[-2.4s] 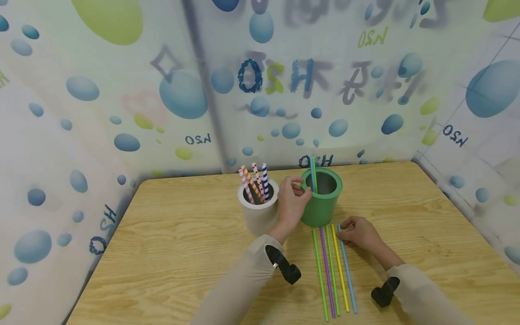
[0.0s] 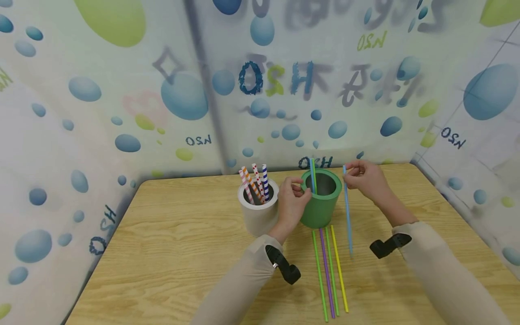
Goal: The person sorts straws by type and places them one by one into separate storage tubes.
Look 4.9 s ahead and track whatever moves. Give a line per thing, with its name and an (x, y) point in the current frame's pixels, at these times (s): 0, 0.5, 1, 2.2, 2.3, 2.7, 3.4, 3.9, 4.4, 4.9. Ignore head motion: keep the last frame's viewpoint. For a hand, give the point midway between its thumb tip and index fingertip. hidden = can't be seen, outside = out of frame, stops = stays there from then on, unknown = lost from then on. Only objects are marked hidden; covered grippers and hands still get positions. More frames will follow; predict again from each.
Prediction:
blue plastic straw: (348, 211) (342, 178) (338, 154) (325, 176) (324, 177) (321, 178) stops
right hand: (341, 173) (338, 144) (336, 118) (322, 156) (321, 159) (318, 166) (314, 165) (316, 166) (328, 172) (338, 182)

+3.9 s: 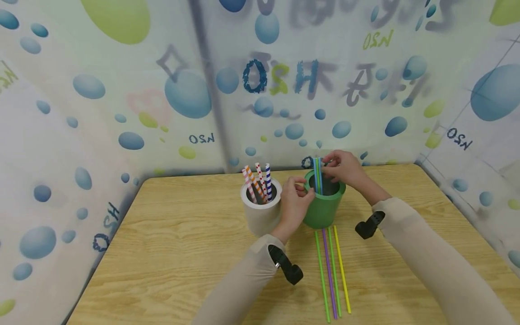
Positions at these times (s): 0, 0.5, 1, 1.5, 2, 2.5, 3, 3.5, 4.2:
right hand: (320, 166) (332, 172) (342, 182) (341, 206) (338, 226) (334, 233) stops

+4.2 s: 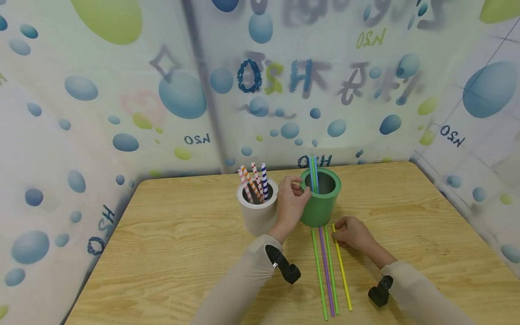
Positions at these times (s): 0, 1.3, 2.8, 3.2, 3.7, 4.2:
yellow plastic straw: (342, 267) (340, 256) (343, 210) (340, 197) (337, 177) (339, 158)
right hand: (330, 233) (332, 219) (336, 177) (336, 165) (335, 144) (339, 122)

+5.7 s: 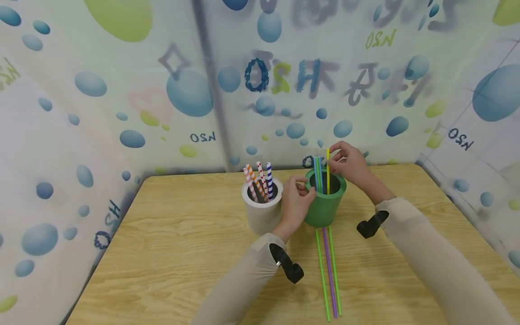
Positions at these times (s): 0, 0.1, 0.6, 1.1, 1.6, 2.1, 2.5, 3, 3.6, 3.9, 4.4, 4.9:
right hand: (324, 156) (323, 159) (321, 164) (321, 165) (331, 167) (340, 174) (344, 182) (341, 208) (331, 229) (328, 232) stops

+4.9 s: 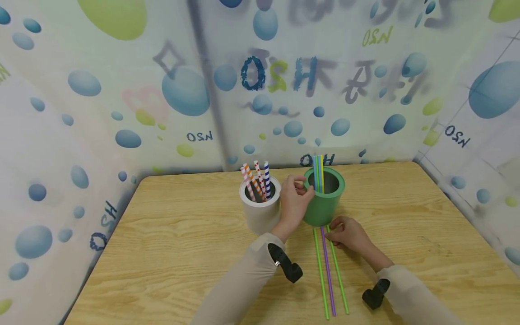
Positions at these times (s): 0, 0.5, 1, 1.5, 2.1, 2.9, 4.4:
green plastic straw: (338, 270) (338, 270) (338, 270) (341, 270) (344, 266) (346, 251) (347, 215)
right hand: (324, 232) (324, 232) (326, 233) (326, 233) (329, 226) (336, 211) (340, 175)

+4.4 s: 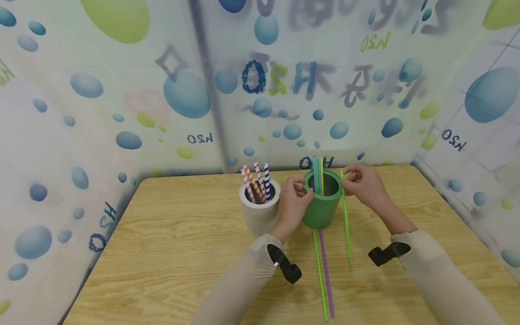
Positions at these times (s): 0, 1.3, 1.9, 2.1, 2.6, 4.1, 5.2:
green plastic straw: (346, 217) (340, 158) (337, 155) (336, 159) (334, 168) (327, 177) (326, 177)
right hand: (339, 177) (342, 121) (339, 123) (337, 130) (334, 145) (324, 165) (339, 181)

